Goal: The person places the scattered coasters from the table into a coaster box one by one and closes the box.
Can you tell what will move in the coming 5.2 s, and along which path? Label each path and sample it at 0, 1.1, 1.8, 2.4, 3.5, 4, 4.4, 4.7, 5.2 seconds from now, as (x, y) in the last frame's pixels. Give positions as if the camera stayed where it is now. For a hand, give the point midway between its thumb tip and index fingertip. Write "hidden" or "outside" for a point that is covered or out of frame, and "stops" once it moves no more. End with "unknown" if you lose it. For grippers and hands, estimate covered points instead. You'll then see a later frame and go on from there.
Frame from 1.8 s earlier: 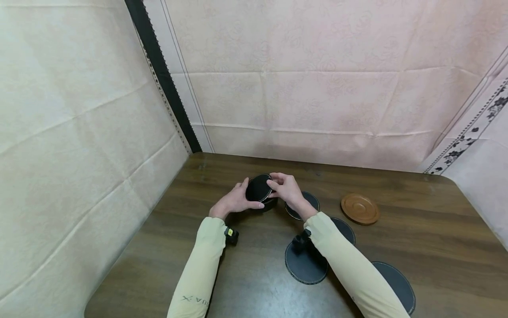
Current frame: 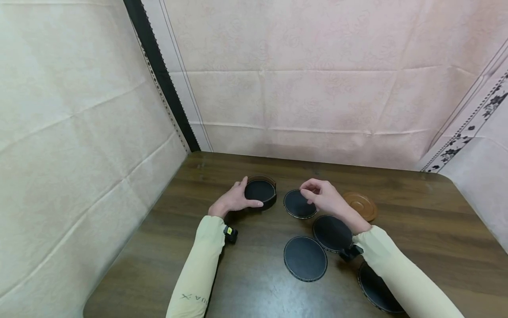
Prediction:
round black coaster: (379, 290) (379, 290) (379, 290) (379, 290) (383, 287) (391, 288) (393, 281) (395, 278) (383, 257)
right hand: (299, 191) (334, 210) (353, 227) (365, 247) (372, 268) (375, 262) (375, 254) (373, 250) (364, 232)

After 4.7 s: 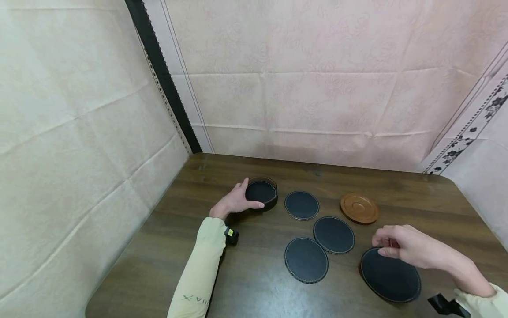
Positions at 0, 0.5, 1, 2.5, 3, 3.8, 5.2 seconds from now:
round black coaster: (391, 275) (377, 252) (357, 236) (304, 202) (292, 197) (276, 192) (262, 190)
right hand: (374, 251) (365, 233) (349, 218) (307, 186) (298, 181) (285, 181) (271, 184)

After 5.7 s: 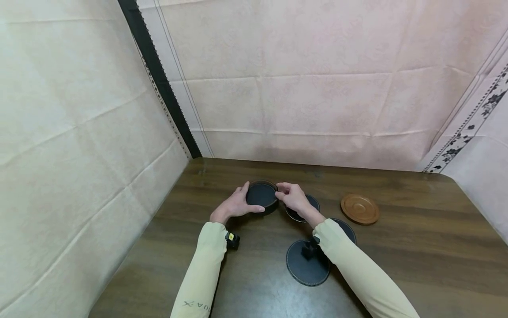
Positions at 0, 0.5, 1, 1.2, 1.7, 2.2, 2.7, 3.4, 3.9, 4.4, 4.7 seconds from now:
round black coaster: (347, 231) (347, 231) (347, 231) (347, 231) (347, 231) (347, 231) (347, 231) (347, 231) (333, 235) (334, 232) (337, 228)
right hand: (273, 189) (279, 193) (290, 205) (295, 209) (306, 217) (317, 220) (323, 225) (325, 226) (327, 226) (329, 223) (333, 215)

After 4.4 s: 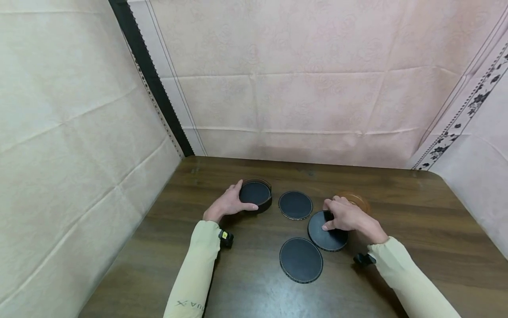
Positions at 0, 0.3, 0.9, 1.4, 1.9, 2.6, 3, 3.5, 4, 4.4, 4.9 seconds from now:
round black coaster: (328, 231) (330, 228) (328, 222) (315, 215) (299, 207) (280, 192) (272, 189) (264, 186) (258, 188) (254, 190) (255, 192)
right hand: (322, 220) (325, 213) (329, 209) (319, 205) (305, 198) (288, 184) (281, 181) (273, 180) (267, 184) (265, 189) (268, 191)

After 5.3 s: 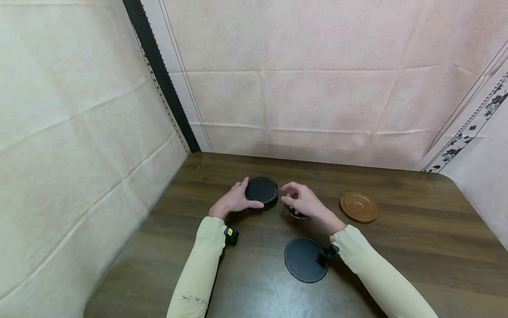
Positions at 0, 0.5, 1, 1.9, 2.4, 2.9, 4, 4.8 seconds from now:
round black coaster: (306, 260) (306, 260) (306, 260) (306, 260) (306, 260) (307, 259) (303, 241) (293, 211)
right hand: (279, 195) (286, 210) (294, 225) (300, 243) (302, 247) (304, 245) (304, 224) (302, 199)

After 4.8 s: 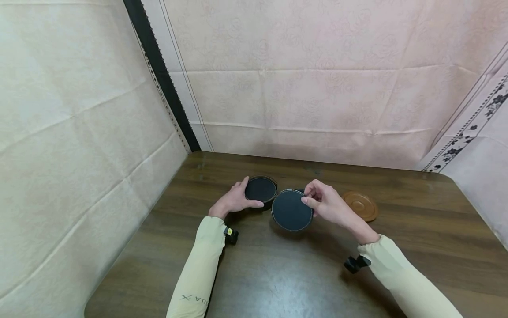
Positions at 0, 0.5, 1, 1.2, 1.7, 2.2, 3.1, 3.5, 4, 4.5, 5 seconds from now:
round black coaster: (293, 210) (285, 200) (277, 194) (275, 192) (272, 188) (268, 184) (261, 187) stops
right hand: (302, 199) (296, 191) (288, 184) (286, 183) (284, 179) (280, 176) (272, 182) (271, 187) (272, 190) (277, 191) (285, 193)

